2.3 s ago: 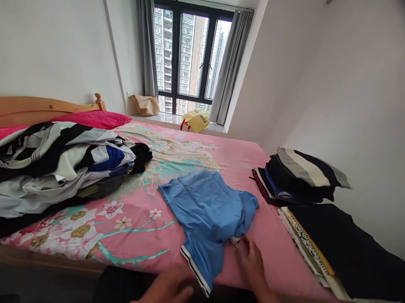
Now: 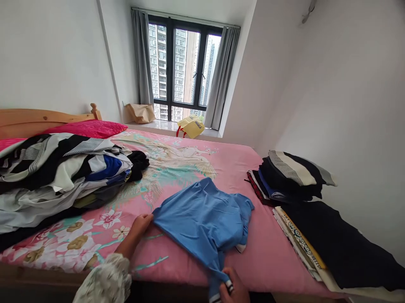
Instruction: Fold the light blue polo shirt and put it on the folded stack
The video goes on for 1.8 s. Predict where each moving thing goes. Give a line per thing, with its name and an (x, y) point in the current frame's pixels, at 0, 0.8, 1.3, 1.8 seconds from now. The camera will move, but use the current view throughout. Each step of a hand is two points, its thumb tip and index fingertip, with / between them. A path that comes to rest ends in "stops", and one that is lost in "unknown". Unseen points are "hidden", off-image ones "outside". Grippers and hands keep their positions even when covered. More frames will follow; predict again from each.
light blue polo shirt: (204, 221) (215, 194) (226, 165) (210, 227)

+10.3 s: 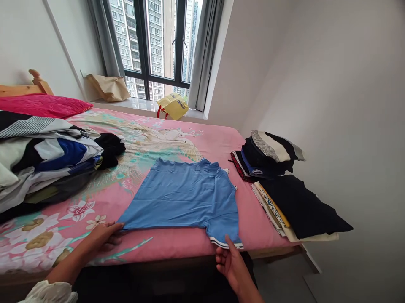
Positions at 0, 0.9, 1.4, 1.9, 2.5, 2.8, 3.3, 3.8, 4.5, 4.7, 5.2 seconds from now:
light blue polo shirt: (184, 195) (190, 196) (191, 194) (180, 200) (180, 200) (180, 200) (180, 185) (176, 180) (172, 187) (170, 183) (175, 191)
right hand: (225, 236)/(221, 245) (237, 185)/(238, 191) (246, 199)/(253, 198) (238, 223)/(243, 222) (238, 243)/(241, 245) (204, 202)/(203, 198) (188, 189)/(190, 180) (189, 190)/(190, 181) (197, 168)/(201, 170) (201, 186)/(205, 189) (204, 170)/(205, 169)

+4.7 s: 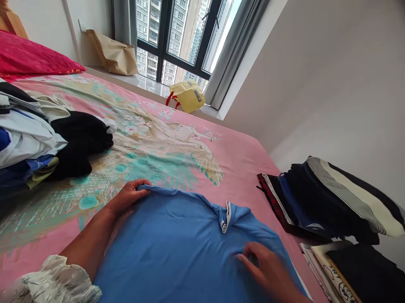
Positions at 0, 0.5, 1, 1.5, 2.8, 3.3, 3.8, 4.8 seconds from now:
light blue polo shirt: (190, 257) (189, 253) (186, 246) (187, 247) (190, 273) (190, 273) (191, 267) (184, 255)
left hand: (152, 191)/(151, 188) (153, 189)/(153, 188) (151, 179)/(149, 179) (152, 182)/(149, 181) (168, 204)/(170, 183) (111, 301)/(118, 253) outside/(246, 278) (265, 263)/(254, 240)
right hand: (240, 252)/(246, 258) (234, 205)/(235, 202) (242, 188)/(244, 187) (225, 193)/(221, 188) (241, 243)/(244, 226) (269, 294)/(267, 265) (312, 279)/(303, 276) outside

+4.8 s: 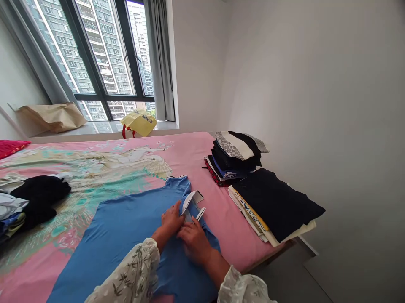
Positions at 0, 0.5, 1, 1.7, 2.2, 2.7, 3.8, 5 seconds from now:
light blue polo shirt: (140, 237) (134, 255) (129, 263) (128, 265) (134, 261) (134, 262) (136, 257) (149, 247)
left hand: (185, 213)/(181, 205) (122, 216)/(124, 219) (146, 233)/(146, 227) (142, 232)/(147, 237) unknown
right hand: (186, 237)/(178, 235) (201, 249)/(199, 250) (159, 229)/(154, 228) (150, 218)/(149, 218) (145, 207)/(147, 210) unknown

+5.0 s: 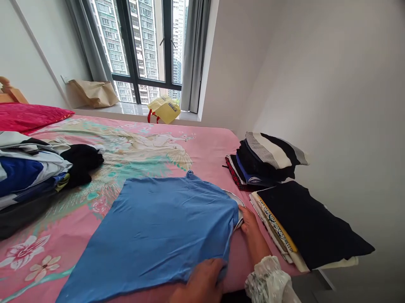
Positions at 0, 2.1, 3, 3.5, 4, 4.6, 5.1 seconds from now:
light blue polo shirt: (166, 229) (167, 236) (165, 236) (163, 239) (165, 227) (169, 210) (170, 211)
left hand: (218, 286)/(226, 264) outside outside/(82, 297) outside/(78, 300) (68, 278)/(77, 268) (104, 232)/(99, 234) (102, 238)/(97, 235)

